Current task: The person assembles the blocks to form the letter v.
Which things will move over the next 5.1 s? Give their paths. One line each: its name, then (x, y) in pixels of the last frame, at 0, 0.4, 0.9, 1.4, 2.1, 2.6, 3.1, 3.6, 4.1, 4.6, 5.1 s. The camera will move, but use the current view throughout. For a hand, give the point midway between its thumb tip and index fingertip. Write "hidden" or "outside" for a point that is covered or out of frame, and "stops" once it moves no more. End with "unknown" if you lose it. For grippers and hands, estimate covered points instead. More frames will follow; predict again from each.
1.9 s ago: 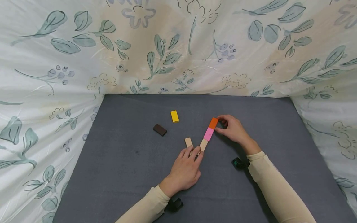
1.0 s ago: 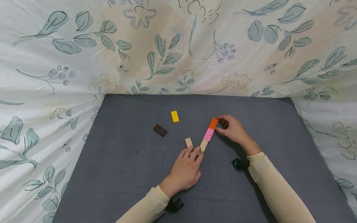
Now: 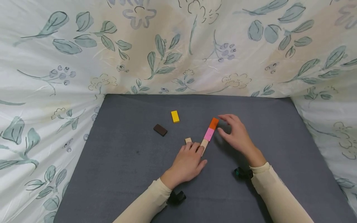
dark brown block: (160, 130) (160, 130) (160, 130) (160, 130) (160, 130) (161, 130) (160, 130) (161, 130) (162, 130) (166, 130) (172, 130)
left hand: (206, 156) (196, 147) (164, 133) (160, 131) (160, 131) (159, 131) (160, 131) (160, 132) (162, 131) (167, 131) (172, 130)
right hand: (220, 123) (218, 128) (211, 138) (201, 151) (197, 157) stops

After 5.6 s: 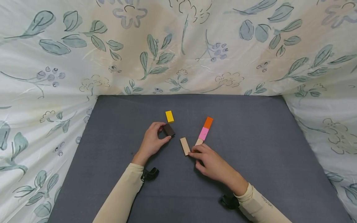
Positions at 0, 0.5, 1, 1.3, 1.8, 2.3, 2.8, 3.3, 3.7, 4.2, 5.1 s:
dark brown block: (168, 130) (173, 130) (175, 130) (176, 130) (179, 131) stops
left hand: (169, 131) (173, 130) (176, 130) (177, 131) (179, 132) (181, 132) (181, 132) (180, 132) (180, 132) (179, 131) (169, 125)

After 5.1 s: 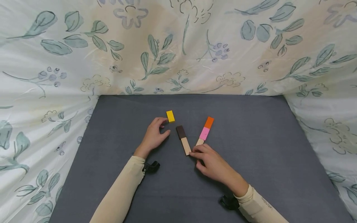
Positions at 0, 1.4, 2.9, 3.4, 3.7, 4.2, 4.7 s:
left hand: (170, 125) (168, 116) (170, 117) (171, 117) (172, 118) (174, 118) (176, 119)

